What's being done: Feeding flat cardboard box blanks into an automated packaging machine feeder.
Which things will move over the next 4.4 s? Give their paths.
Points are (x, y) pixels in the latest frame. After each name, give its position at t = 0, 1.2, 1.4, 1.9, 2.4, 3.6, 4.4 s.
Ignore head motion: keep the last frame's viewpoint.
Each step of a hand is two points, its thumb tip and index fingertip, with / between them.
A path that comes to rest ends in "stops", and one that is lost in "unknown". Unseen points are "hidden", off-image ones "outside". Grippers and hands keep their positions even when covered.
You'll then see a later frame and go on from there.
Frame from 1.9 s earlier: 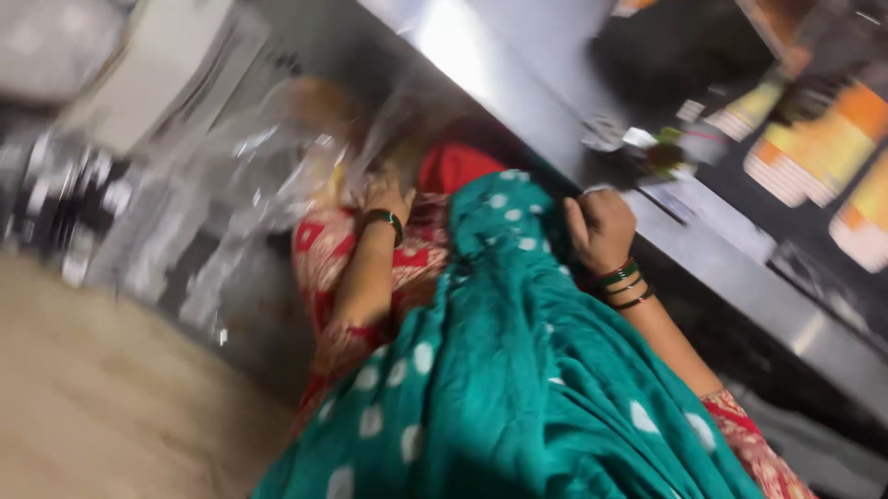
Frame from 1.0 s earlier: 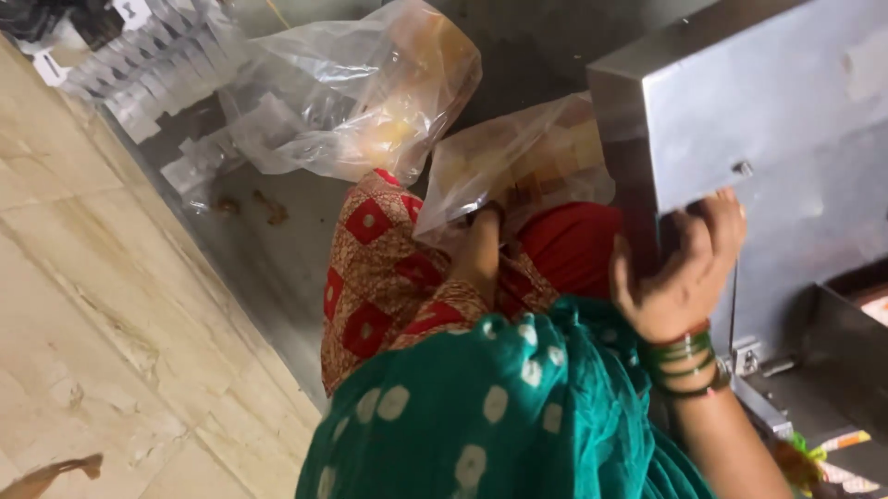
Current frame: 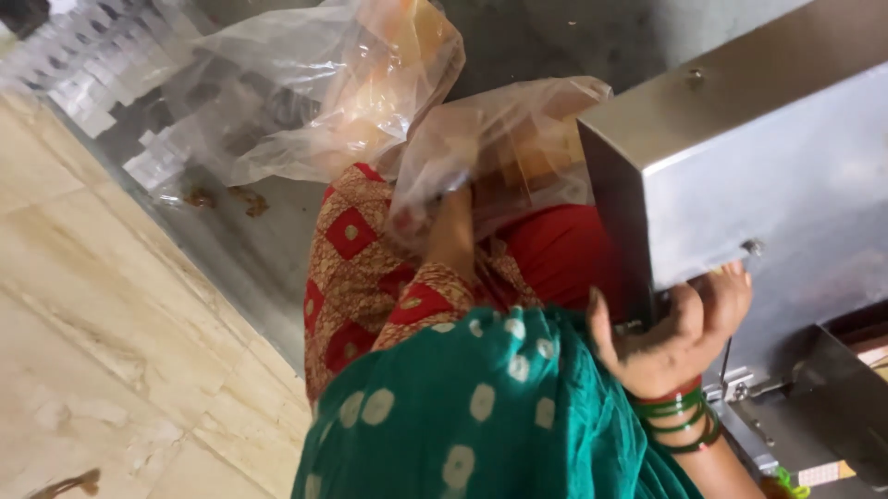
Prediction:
bundle of orange box blanks: (527, 155) (590, 335) (598, 320) (689, 410) (713, 418) (760, 284) (745, 277)
green rubber band: hidden (498, 257) (499, 246) (626, 307) (750, 432) (811, 304) (824, 302)
clear plastic bag: (497, 159) (600, 192) stops
left hand: (487, 186)/(459, 150) (452, 225)/(471, 218) (458, 218)/(475, 200) (533, 280)/(574, 231) (579, 287)/(609, 285) (640, 219)/(616, 173) (631, 221)/(597, 180)
right hand: (598, 295)/(677, 278) (618, 296)/(594, 273) (607, 303)/(591, 283) (680, 316)/(660, 316) (822, 467)/(781, 453) (808, 316)/(866, 301) (793, 323)/outside

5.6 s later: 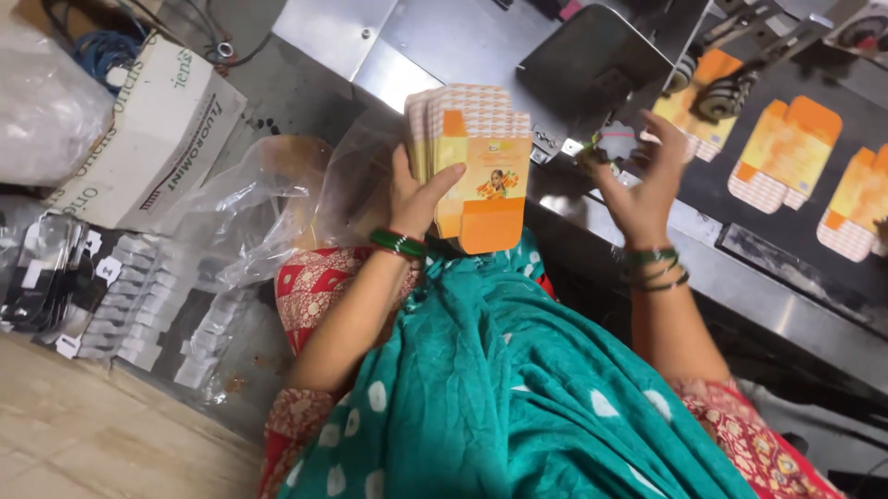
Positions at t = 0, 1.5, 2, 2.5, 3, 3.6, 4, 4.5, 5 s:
bundle of orange box blanks: (475, 166) (534, 115) (505, 124) stops
stack of orange box blanks: hidden hidden (526, 221) (489, 205) (524, 237) (523, 193) (497, 206) (464, 258) (454, 265)
left hand: (457, 168)/(424, 142) (532, 89)/(524, 65) (455, 222)/(487, 183) (422, 222)/(445, 194) (445, 248)/(492, 232) (495, 233)/(476, 193) (486, 244)/(457, 206) (457, 203)/(494, 160) (432, 212)/(480, 177)
right hand: (601, 164)/(643, 129) (532, 159)/(512, 153) (517, 209)/(522, 175) (529, 207)/(541, 203) (543, 239)/(513, 155) (583, 161)/(537, 147) (518, 199)/(511, 178) (492, 238)/(464, 221) (493, 227)/(463, 224)

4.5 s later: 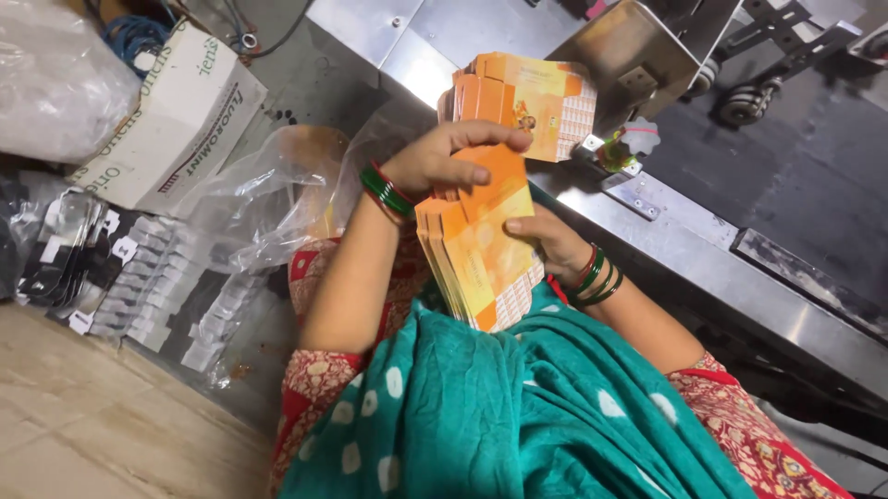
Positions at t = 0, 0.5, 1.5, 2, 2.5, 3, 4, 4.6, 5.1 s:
stack of orange box blanks: (481, 238) (465, 247) outside outside (628, 7) (619, 10) (631, 10) (640, 19) (640, 19)
left hand: (482, 179)/(522, 141) (455, 186)/(506, 158) outside outside outside (615, 18)/outside (612, 7)/outside (399, 84)/(385, 43) (455, 141)/(427, 98)
right hand: (511, 221)/(484, 203) (513, 211)/(483, 206) (660, 228)/(703, 218) (641, 229)/(679, 220) (640, 223)/(676, 217) (638, 221)/(671, 216) (647, 220)/(680, 214) (691, 165)/(724, 161) (599, 212)/(599, 204)

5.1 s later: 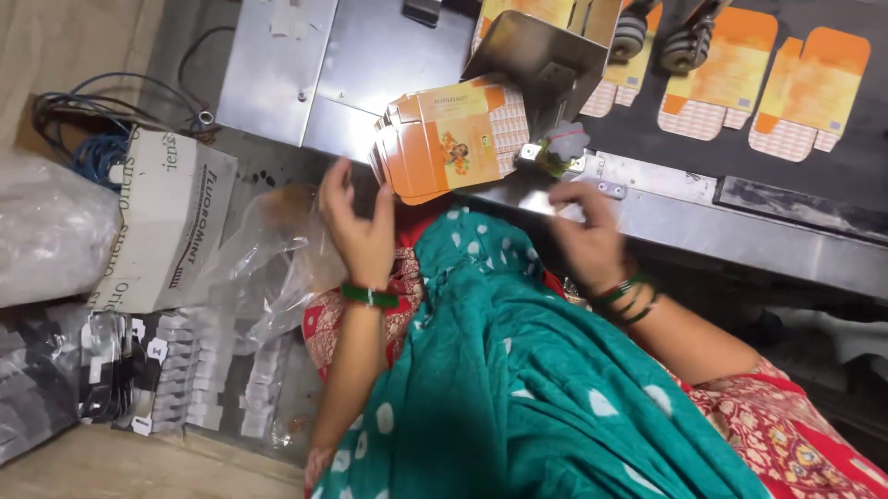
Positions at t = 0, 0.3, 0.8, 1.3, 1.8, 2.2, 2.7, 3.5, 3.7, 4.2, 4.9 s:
stack of orange box blanks: hidden hidden (494, 139) (462, 247) (440, 247) (488, 258) (526, 238) (498, 218) (450, 276) (447, 296) (457, 237)
left hand: (390, 187)/(349, 158) (455, 115)/(425, 80) (482, 108)/(463, 77) (396, 234)/(380, 201) (396, 258)/(365, 214) (379, 250)/(425, 191) (450, 239)/(442, 192) (438, 237)/(425, 186) (387, 181)/(419, 134) (395, 213)/(452, 186) (340, 180)/(397, 109)
right hand: (550, 208)/(548, 200) (479, 189)/(461, 195) (491, 167)/(477, 163) (500, 231)/(499, 199) (487, 224)/(512, 206) (518, 256)/(486, 227) (522, 201)/(490, 203) (508, 221)/(493, 173) (489, 247)/(447, 225) (483, 209)/(438, 221) (497, 215)/(472, 200)

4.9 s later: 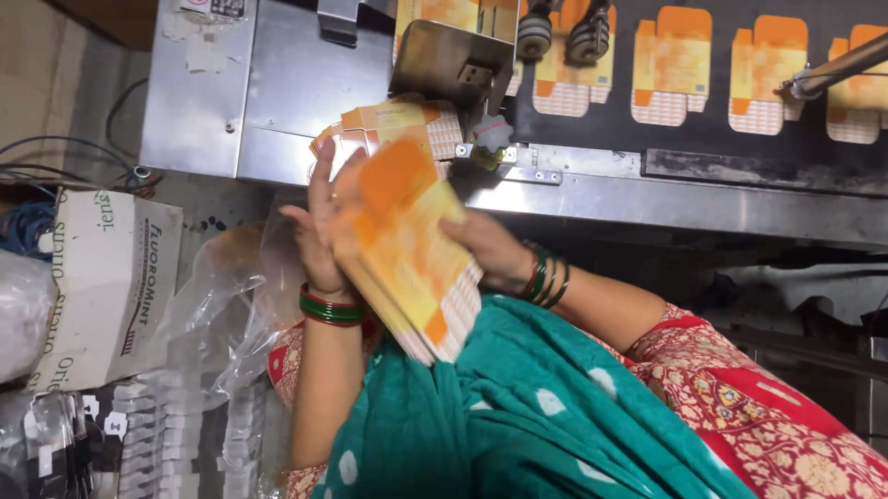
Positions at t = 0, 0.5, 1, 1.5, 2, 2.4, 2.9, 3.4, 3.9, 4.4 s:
bundle of orange box blanks: (388, 128) (388, 128) (388, 128) (388, 128) (388, 128) (388, 128) (359, 160) (336, 295) (334, 338) (271, 420)
stack of orange box blanks: (405, 249) (463, 103) outside outside outside outside (435, 59) stops
left hand: (289, 219)/(333, 147) (435, 186)/(407, 156) outside outside outside/(384, 12) outside/(375, 0) (395, 165)/(362, 139) (392, 234)/(336, 208) (409, 278)/(368, 248) (374, 273)/(381, 244)
right hand: (445, 226)/(421, 217) (506, 160)/(499, 118) (549, 185)/(567, 166) (536, 187)/(553, 171) (535, 187)/(552, 173) (534, 191)/(550, 176) (449, 237)/(438, 237) (425, 239)/(413, 223) (444, 254)/(438, 221) (431, 272)/(435, 267)

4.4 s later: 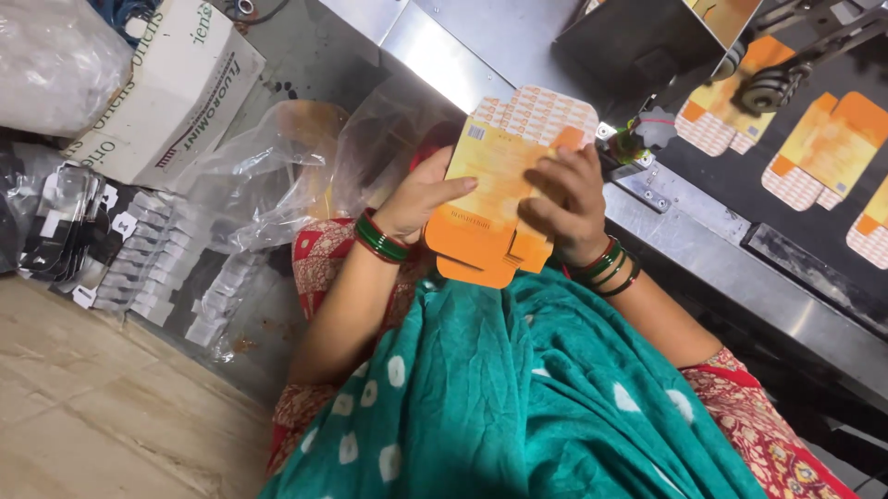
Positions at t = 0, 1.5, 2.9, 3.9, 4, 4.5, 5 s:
bundle of orange box blanks: (506, 187) (481, 215) outside outside outside outside outside
left hand: (468, 177)/(485, 155) (502, 123)/(540, 123) outside outside outside outside (534, 138)/(535, 74)
right hand: (520, 209)/(532, 205) (530, 193)/(500, 176) (694, 179)/(737, 165) (655, 189)/(689, 181) (655, 188)/(689, 180) (663, 189)/(690, 182) (685, 203)/(710, 197)

